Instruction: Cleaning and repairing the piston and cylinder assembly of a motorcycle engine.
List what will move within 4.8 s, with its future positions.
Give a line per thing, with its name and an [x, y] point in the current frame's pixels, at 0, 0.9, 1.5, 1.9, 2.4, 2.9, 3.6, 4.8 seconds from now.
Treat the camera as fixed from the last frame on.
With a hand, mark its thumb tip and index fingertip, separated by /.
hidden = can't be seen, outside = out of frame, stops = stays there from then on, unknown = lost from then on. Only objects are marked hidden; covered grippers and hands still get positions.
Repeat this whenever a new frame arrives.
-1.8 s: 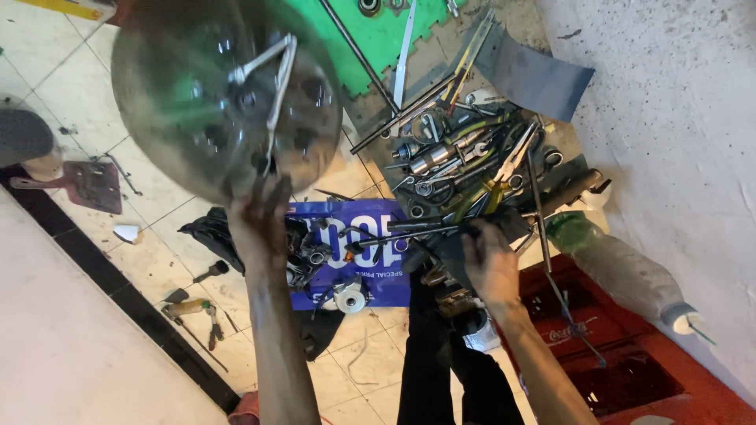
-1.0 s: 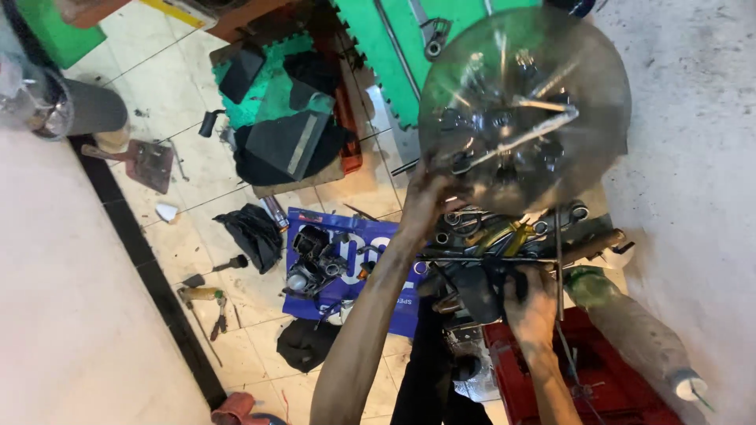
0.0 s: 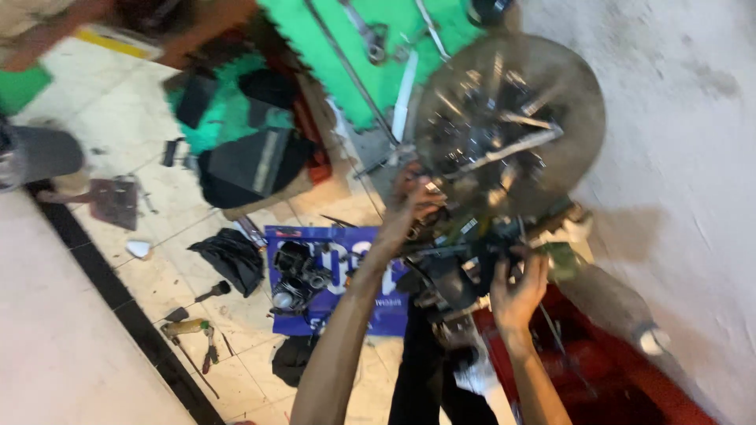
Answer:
translucent plastic bowl holding wrenches: [508, 124] [501, 203] stops
black rag: [487, 266] [434, 305] [452, 346] [438, 357] [423, 369] [461, 358] [426, 360] [412, 382]
left hand: [423, 181]/[415, 163] [416, 305]/[436, 302] [452, 372]/[471, 367] [439, 381]/[443, 386] [417, 340]/[432, 332] [409, 323]/[425, 324] [406, 389]/[423, 377] [416, 361]/[425, 319]
right hand: [503, 256]/[517, 245] [476, 330]/[465, 326] [461, 344]/[458, 344] [449, 339]/[452, 351] [402, 375]/[424, 340] [443, 353]/[438, 350] [438, 336]/[432, 332] [419, 373]/[408, 362]

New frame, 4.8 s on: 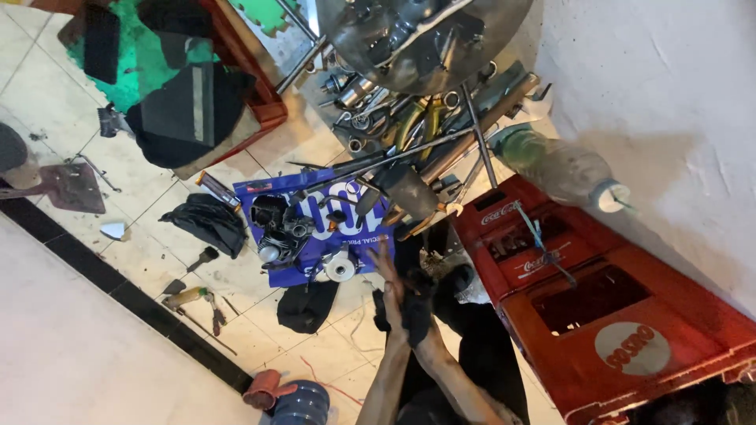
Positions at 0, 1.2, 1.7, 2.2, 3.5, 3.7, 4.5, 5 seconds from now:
black rag: [411, 309] [448, 296] [436, 289] [414, 226] [412, 136] stops
long flat metal file: [312, 14] [312, 14] [312, 14] [312, 14] outside outside [429, 212] [400, 192]
left hand: [406, 273]/[414, 237] [431, 282]/[449, 275] [433, 307]/[424, 276] [397, 178]/[394, 185] outside [311, 18]/[323, 18] [410, 260]/[413, 264] [394, 219]/[404, 222]
right hand: [419, 306]/[408, 298] [442, 290]/[442, 275] [433, 284]/[430, 263] [447, 240]/[447, 254] [423, 246]/[420, 236] [423, 213]/[420, 203] [455, 152]/[451, 153] [430, 182]/[441, 164]

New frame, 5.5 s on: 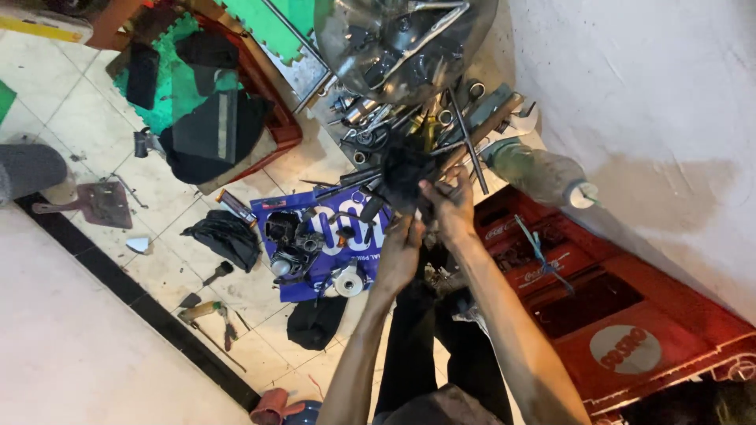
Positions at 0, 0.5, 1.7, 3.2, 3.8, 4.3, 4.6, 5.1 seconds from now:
black rag: [408, 175] [441, 181] stops
long flat metal file: [415, 224] [381, 269] hidden outside outside outside outside outside
left hand: [420, 223]/[417, 228] [381, 298]/[395, 298] outside outside outside outside outside outside
right hand: [419, 186]/[432, 187] [420, 248]/[428, 229] outside outside outside outside outside outside

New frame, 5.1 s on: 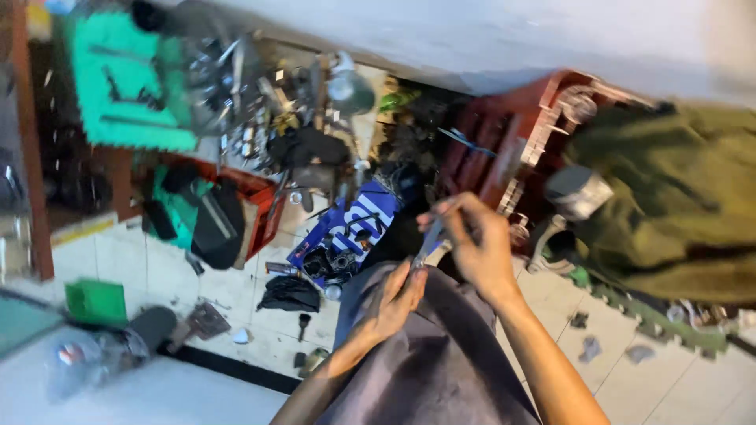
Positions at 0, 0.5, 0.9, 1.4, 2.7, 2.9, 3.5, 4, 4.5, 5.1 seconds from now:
long flat metal file: [430, 242] [305, 136] [303, 140] [303, 129] hidden hidden hidden hidden hidden hidden
thin metal pick: hidden hidden hidden hidden [377, 228] [418, 235] [648, 266] [644, 270] [623, 229] [616, 225]
left hand: [422, 276]/[421, 280] [311, 162]/[302, 156] [291, 164]/[288, 159] [273, 162]/[270, 161] [353, 238]/[351, 227] [384, 253]/[374, 241] [594, 268]/[587, 251] [613, 256]/[612, 242] [596, 223]/[622, 176] [598, 214]/[616, 177]
right hand: [448, 206]/[444, 212] [429, 261]/[427, 261] [440, 261]/[440, 259] [449, 266]/[452, 265] [393, 249]/[391, 229] [430, 233]/[430, 222] [657, 271]/[639, 255] [657, 289]/[663, 277] [624, 246]/[638, 238] [618, 240]/[632, 225]

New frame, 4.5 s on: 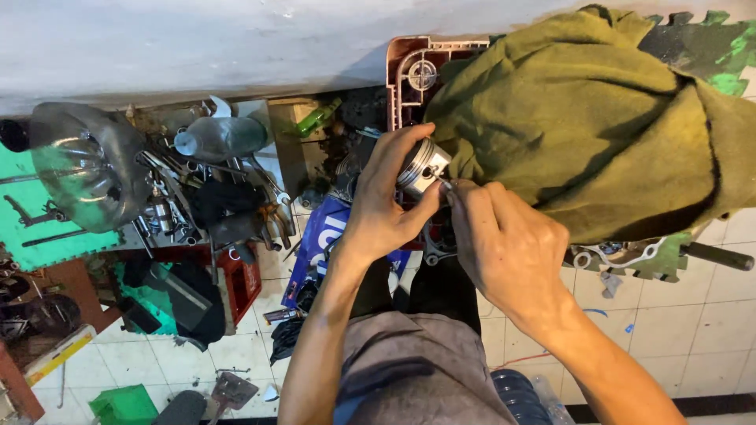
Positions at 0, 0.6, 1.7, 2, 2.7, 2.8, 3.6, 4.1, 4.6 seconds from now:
left hand: [435, 185]/[425, 128] [436, 173]/[426, 130] [437, 175]/[435, 127] [435, 173]/[434, 129] [433, 177]/[438, 131] [435, 176]/[438, 130] [429, 183]/[439, 137] [433, 178]/[438, 138] [430, 187]/[440, 133]
right hand: [457, 202]/[463, 189] [453, 197]/[454, 177] [460, 204]/[454, 172] [464, 198]/[457, 175] [463, 210]/[453, 174] [464, 211]/[456, 172] [468, 216]/[455, 174] [476, 212]/[459, 174] [472, 210]/[457, 175]

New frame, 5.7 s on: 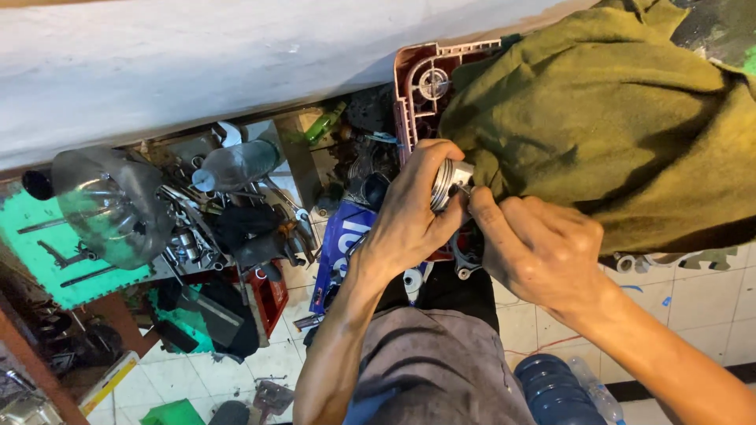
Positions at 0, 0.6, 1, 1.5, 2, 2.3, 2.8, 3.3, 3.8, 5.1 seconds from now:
left hand: [456, 200]/[454, 154] [459, 199]/[453, 156] [464, 203]/[454, 159] [460, 200]/[454, 157] [452, 204]/[455, 159] [449, 205]/[457, 162] [447, 215]/[456, 162] [453, 210]/[458, 160] [447, 196]/[456, 163] [449, 212]/[457, 167]
right hand: [494, 234]/[477, 191] [490, 218]/[476, 192] [495, 233]/[496, 210] [493, 222]/[494, 204] [496, 225]/[494, 209] [498, 221]/[498, 214] [497, 222]/[497, 210] [503, 235]/[495, 195] [505, 223]/[497, 201] [504, 236]/[504, 215]

